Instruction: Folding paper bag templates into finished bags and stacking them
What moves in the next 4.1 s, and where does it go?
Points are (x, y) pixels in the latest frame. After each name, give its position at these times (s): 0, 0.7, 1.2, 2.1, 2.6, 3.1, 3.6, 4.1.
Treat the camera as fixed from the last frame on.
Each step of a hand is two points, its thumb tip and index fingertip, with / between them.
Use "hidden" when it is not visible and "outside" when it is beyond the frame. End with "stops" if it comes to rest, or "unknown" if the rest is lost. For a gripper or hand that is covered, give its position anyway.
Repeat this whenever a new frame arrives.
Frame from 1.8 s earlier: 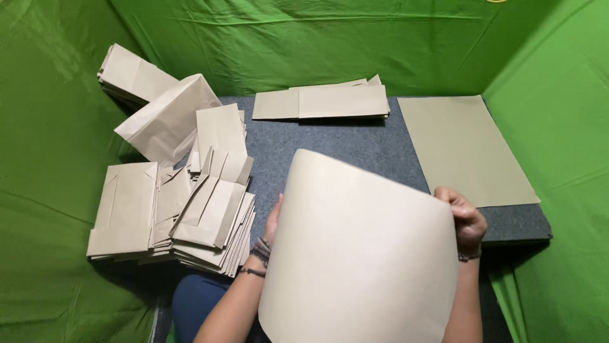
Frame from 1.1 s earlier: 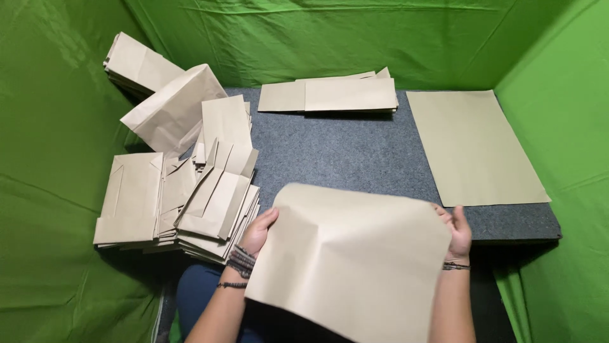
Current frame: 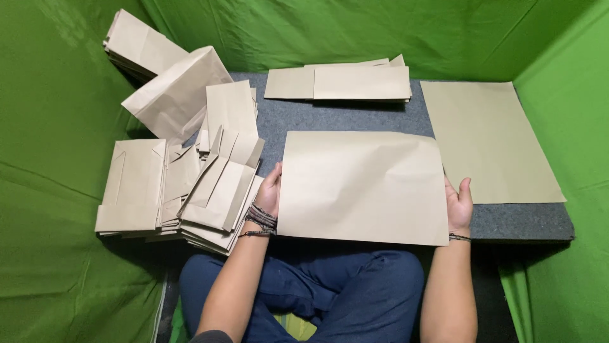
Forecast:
beige paper sheet with one glossy side: (363, 187) (361, 188) (362, 189) (365, 182) (365, 176) (380, 159) (389, 181) (359, 156)
left hand: (281, 164)/(293, 156) (279, 165)/(289, 152) (278, 167)/(288, 154) (283, 160)/(286, 153) (288, 157)/(283, 148) (304, 145)/(281, 111) (301, 147)/(298, 154) (270, 154)/(290, 146)
right hand: (469, 180)/(432, 166) (469, 180)/(430, 165) (466, 180)/(430, 165) (469, 172)/(431, 160) (467, 167)/(431, 157) (453, 157)/(470, 160) (476, 166)/(480, 168) (453, 177)/(454, 160)

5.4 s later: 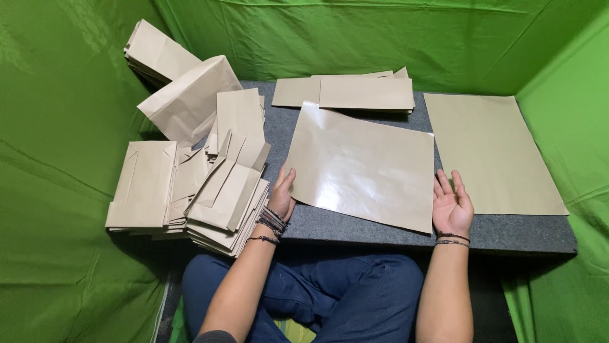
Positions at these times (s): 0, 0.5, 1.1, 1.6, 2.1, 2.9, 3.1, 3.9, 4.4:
left hand: (291, 171)/(288, 157) (292, 172)/(288, 158) (331, 201)/(309, 162) (334, 207)/(318, 167) (340, 215)/(332, 182) (339, 214)/(329, 185) (340, 214)/(330, 185) (334, 209)/(325, 182) (335, 208)/(324, 180)
right hand: (462, 187)/(455, 171) (462, 187)/(455, 171) (461, 185)/(451, 171) (461, 186)/(451, 172) (462, 186)/(452, 172) (462, 205)/(451, 191) (459, 213)/(446, 198) (385, 197)/(391, 184) (343, 205)/(357, 181)

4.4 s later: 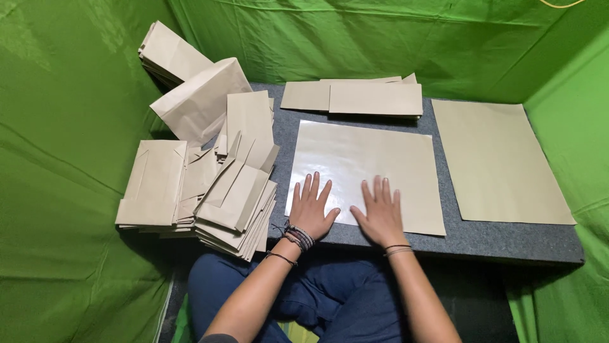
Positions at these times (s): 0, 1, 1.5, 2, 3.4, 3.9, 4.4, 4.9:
left hand: (340, 209)/(330, 181) (347, 210)/(334, 179) (382, 203)/(378, 179) (332, 191)/(322, 167) (333, 191)/(323, 167) (391, 183)/(391, 160) (334, 160)/(317, 138) (329, 159)/(311, 137)
right hand: (348, 207)/(363, 183) (383, 198)/(401, 181) (387, 198)/(401, 181) (387, 199)/(401, 181) (389, 181)/(402, 164) (392, 181)/(401, 164) (392, 181)/(402, 164) (393, 174)/(405, 162)

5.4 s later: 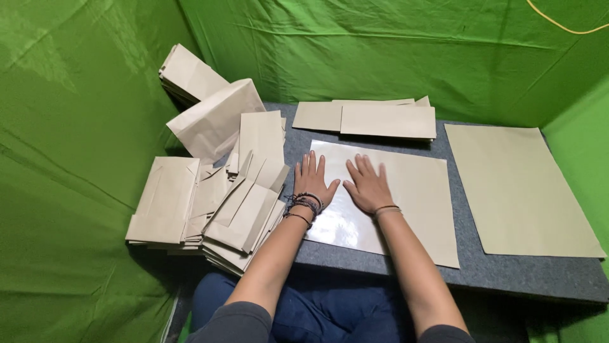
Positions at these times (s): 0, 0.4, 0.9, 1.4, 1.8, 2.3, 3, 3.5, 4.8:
beige paper sheet with one glossy side: (379, 199) (376, 199) (374, 199) (372, 200) (373, 201) (374, 202) (370, 206) (378, 216) (372, 229)
left hand: (339, 180)/(322, 157) (339, 180)/(321, 157) (351, 161)/(342, 156) (371, 184)/(362, 153) (343, 167)/(329, 145) (332, 167)/(329, 145) (343, 172)/(329, 149) (340, 220)/(327, 196) (351, 185)/(340, 162)
right hand: (342, 181)/(347, 162) (400, 176)/(412, 162) (397, 177)/(415, 162) (397, 178)/(414, 163) (398, 176)/(416, 161) (328, 162)/(335, 150) (403, 180)/(419, 164) (374, 204)/(384, 196) (404, 184)/(414, 168)

